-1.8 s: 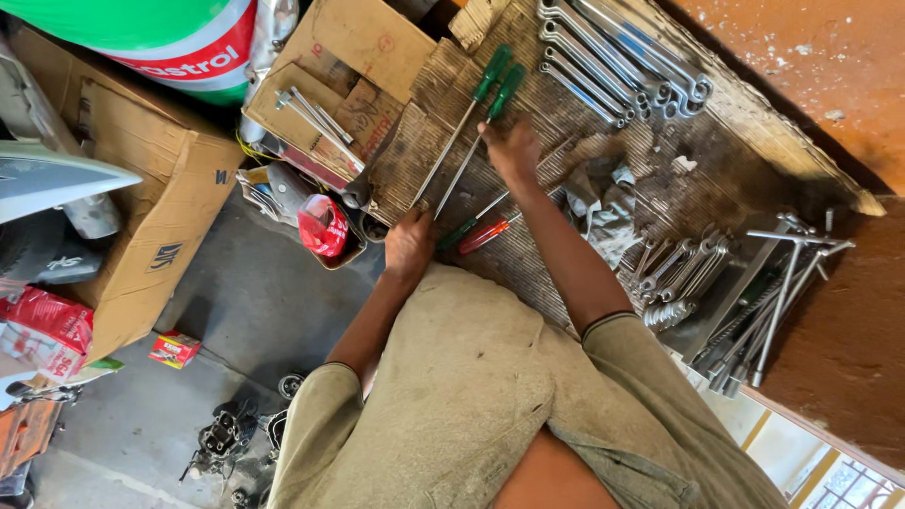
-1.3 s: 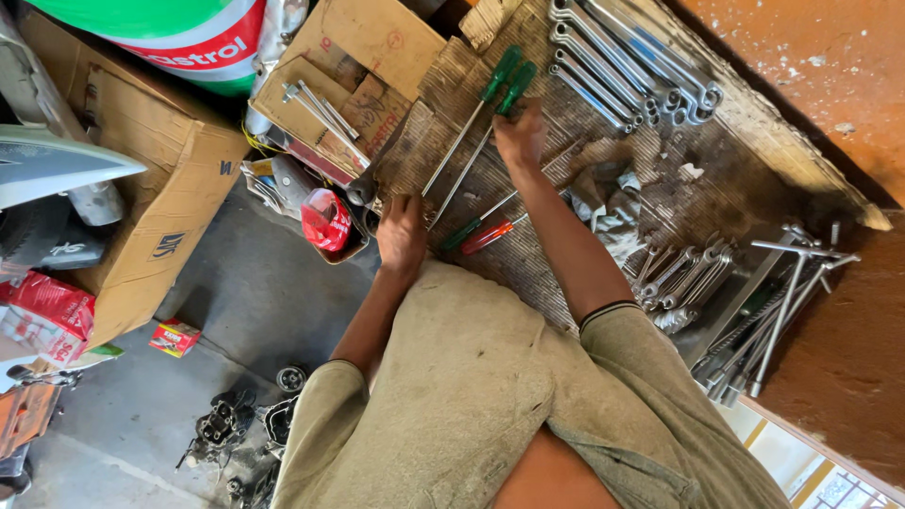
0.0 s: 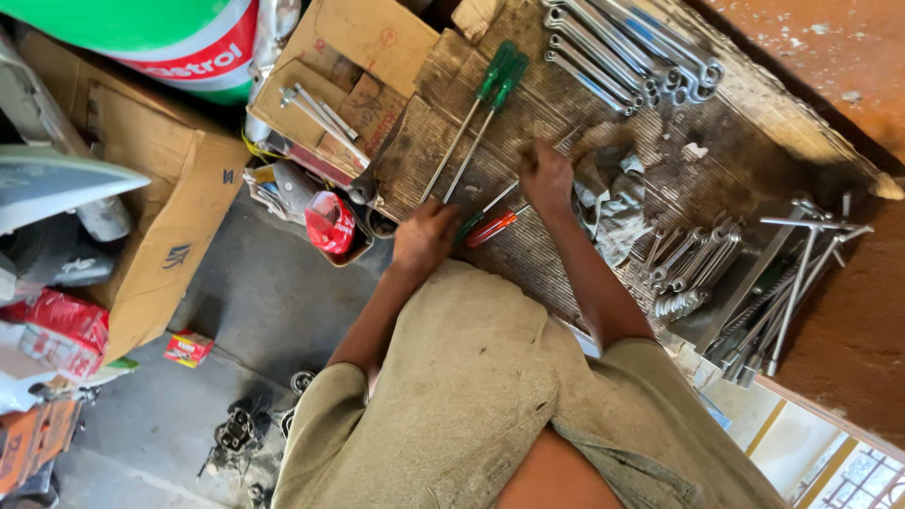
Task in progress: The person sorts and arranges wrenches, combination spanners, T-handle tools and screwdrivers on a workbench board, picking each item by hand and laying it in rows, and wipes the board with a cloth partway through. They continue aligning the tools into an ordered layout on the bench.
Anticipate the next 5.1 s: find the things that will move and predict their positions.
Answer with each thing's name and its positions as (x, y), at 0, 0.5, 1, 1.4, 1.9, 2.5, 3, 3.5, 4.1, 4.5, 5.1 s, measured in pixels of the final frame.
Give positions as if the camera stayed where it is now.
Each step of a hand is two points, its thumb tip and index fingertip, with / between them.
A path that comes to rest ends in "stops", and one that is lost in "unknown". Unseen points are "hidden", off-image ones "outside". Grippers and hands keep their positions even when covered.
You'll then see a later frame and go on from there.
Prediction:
shorter green-handled screwdriver: (506, 191) (514, 191) (510, 132) (502, 145) (505, 146) (504, 137) stops
red-handled screwdriver: (513, 216) (513, 216) (513, 216) (513, 216) (513, 216) (520, 218) (532, 146) (531, 142) (522, 133) stops
grey cloth rag: (611, 206) (611, 206) (611, 206) (611, 206) (611, 206) (611, 206) (611, 206) (611, 206) (615, 213) (567, 210) (584, 206)
left hand: (455, 227)/(455, 209) (457, 215)/(447, 196) (473, 223)/(470, 206) (455, 231)/(456, 224) (453, 225)/(454, 221) (482, 243)/(468, 237) (510, 215)/(502, 208) (494, 209)/(491, 202) (495, 214)/(484, 207) (549, 194)/(555, 183) (561, 232)/(573, 233)
right hand: (517, 156)/(523, 143) (534, 180)/(524, 170) (493, 153)/(498, 156) (489, 149)/(506, 148) (504, 136)/(539, 97) (539, 221)/(527, 204) (526, 150)/(529, 149) (527, 139)/(536, 145) (574, 178)/(588, 168) (586, 218)/(594, 200) (594, 209)/(614, 204)

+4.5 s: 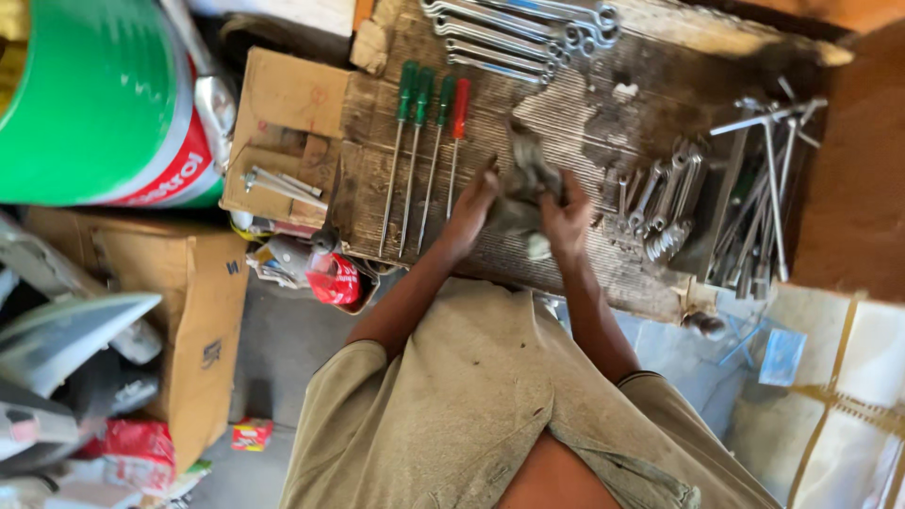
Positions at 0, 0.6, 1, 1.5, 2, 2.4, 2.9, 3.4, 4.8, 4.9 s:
grey cloth rag: (525, 191) (542, 181) (536, 198) (532, 223) stops
left hand: (492, 183)/(499, 171) (517, 214)/(533, 211) (538, 203)/(538, 172) (616, 180)/(615, 173) (613, 177)/(620, 169) (612, 169)/(616, 158) (612, 171)/(616, 159) (625, 177)/(632, 171) (646, 180)/(639, 171) (645, 182)/(636, 173)
right hand: (539, 192)/(540, 173) (543, 181)/(562, 169) (523, 230)/(552, 192) (602, 239)/(611, 230) (599, 231)/(609, 221) (628, 233)/(626, 234) (637, 229)/(639, 230) (647, 238)/(649, 236) (625, 218)/(639, 221) (625, 218)/(638, 222)

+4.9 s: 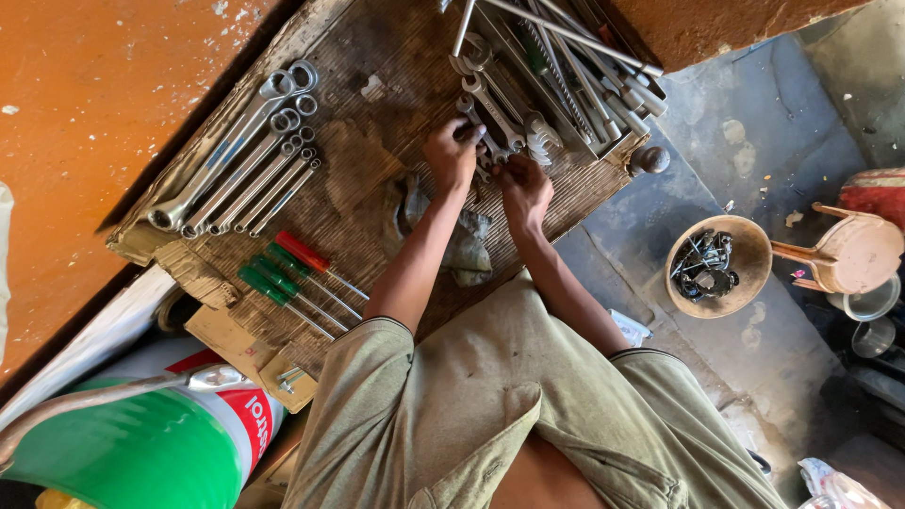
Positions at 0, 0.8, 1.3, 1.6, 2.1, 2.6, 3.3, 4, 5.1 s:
small combination spanner: (481, 153) (471, 161) (467, 167) (470, 159) (469, 141) (470, 143) (483, 142) stops
bunch of T-handle wrenches: (580, 64) (580, 64) (580, 64) (580, 64) (580, 64) (580, 64) (561, 41) (558, 14) outside
left hand: (480, 125)/(468, 121) (446, 133)/(444, 117) (446, 152)/(444, 142) (453, 146)/(452, 141) (449, 123)/(451, 117) (451, 124)/(443, 117) (472, 248)/(437, 225) (470, 243)/(437, 223) (458, 247)/(442, 232)
right hand: (498, 173)/(511, 158) (498, 187)/(496, 178) (486, 186)/(490, 180) (489, 187)/(490, 182) (494, 189)/(491, 178) (490, 190)/(489, 174) (557, 83)/(574, 10) (569, 56)/(583, 9) (600, 47)/outside

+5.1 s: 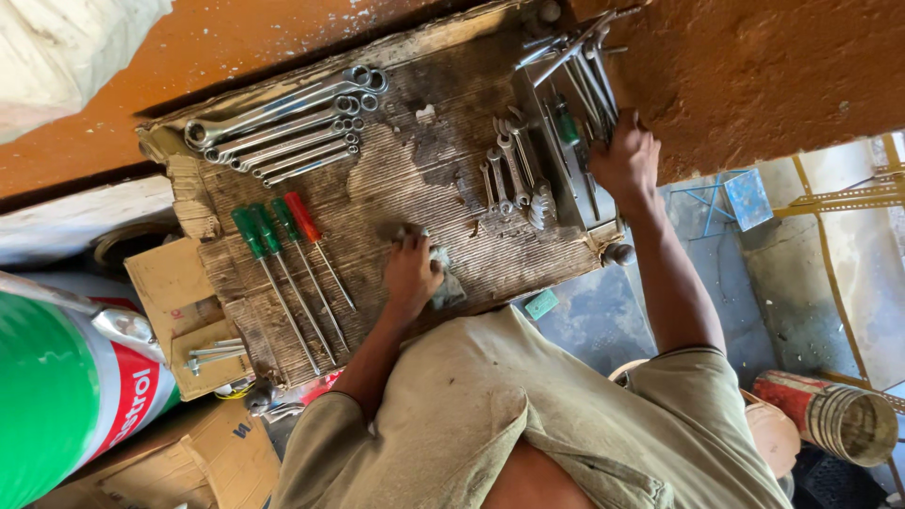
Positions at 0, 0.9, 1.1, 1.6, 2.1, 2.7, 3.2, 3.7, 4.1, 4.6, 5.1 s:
grey cloth rag: (431, 269) (437, 323) (436, 325) (420, 319) stops
bunch of T-handle wrenches: (601, 106) (387, 241) (383, 244) (379, 243) (380, 244) stops
dark T-handle wrench: hidden hidden hidden hidden hidden (345, 263) (338, 276) (303, 348) (436, 174) (443, 173) (444, 174)
chrome T-handle wrench: hidden hidden hidden hidden (405, 241) (390, 244) (378, 239) (369, 237) (375, 252) (372, 250) (371, 258)
left hand: (437, 262)/(429, 243) (436, 355)/(430, 320) (429, 343)/(420, 313) (359, 249)/(347, 235) (355, 236)/(346, 226) (308, 269)/(325, 236) (310, 258)/(325, 225) (327, 257)/(317, 231) (330, 247)/(314, 234) (347, 248)/(313, 244) (349, 243)/(314, 235)
right hand: (604, 145)/(624, 116) (391, 262)/(399, 241) (388, 263)/(398, 242) (405, 289)/(409, 275) (399, 285)/(404, 279) (386, 293)/(389, 290) (386, 297)/(382, 312) (378, 344)/(373, 346) (458, 225)/(459, 224) (462, 219)/(464, 212) (462, 219)/(463, 214)

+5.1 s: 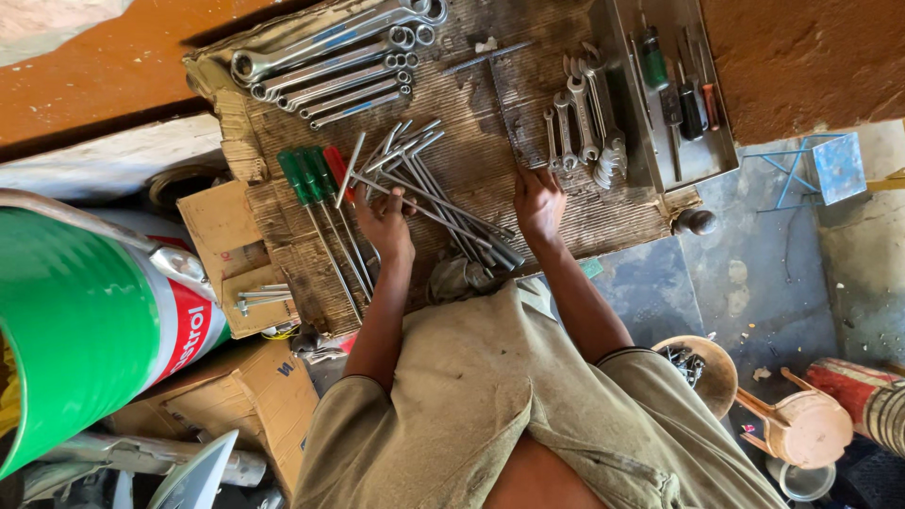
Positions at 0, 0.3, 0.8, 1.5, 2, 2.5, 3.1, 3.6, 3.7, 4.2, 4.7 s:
chrome T-handle wrench: (417, 208) (427, 209) (515, 130) (523, 126) stops
chrome T-handle wrench: hidden hidden hidden hidden (421, 191) (432, 202) (471, 148) (487, 138) (485, 142) (481, 146) (478, 150)
left hand: (396, 190)/(360, 180) (412, 188)/(381, 169) (526, 123)/(512, 99) (525, 110)/(516, 90) (502, 161)/(498, 155) (408, 220)/(408, 217) (474, 146)/(471, 141) (487, 130)/(486, 128) (484, 136)/(482, 135) (481, 139)/(474, 135) (474, 141)/(473, 146)
right hand: (520, 170)/(521, 164) (508, 192)/(510, 187) (538, 201)/(541, 186) (546, 195)/(544, 185) (545, 199)/(546, 188) (466, 226)/(462, 214) (493, 208)/(492, 188) (509, 194)/(509, 173) (508, 198)/(508, 177) (497, 195)/(497, 174) (530, 138)/(533, 129)

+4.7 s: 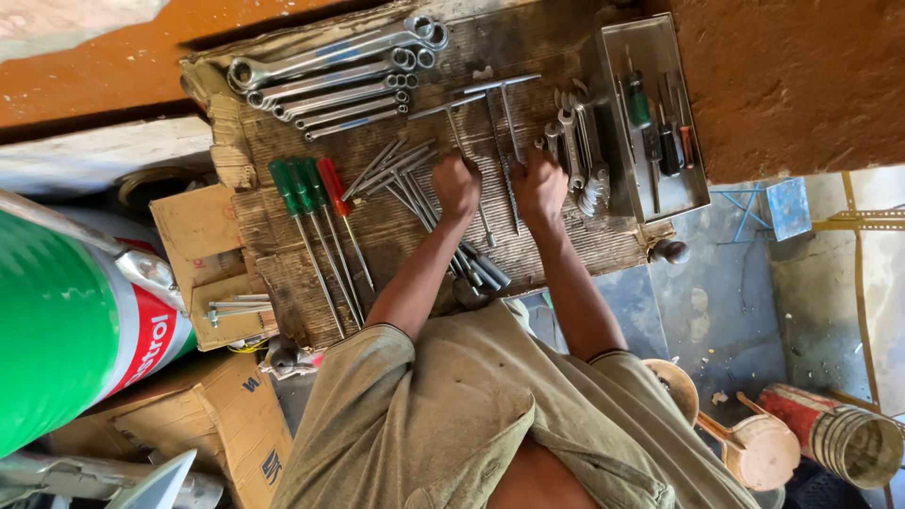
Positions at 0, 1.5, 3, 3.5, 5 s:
left hand: (467, 163)/(466, 168) (480, 157)/(472, 149) (427, 215)/(419, 208) (436, 219)/(425, 224) (527, 146)/(519, 154)
right hand: (521, 164)/(525, 156) (520, 157)/(522, 146) (451, 251)/(463, 241) (448, 264)/(455, 246) (540, 226)/(550, 220)

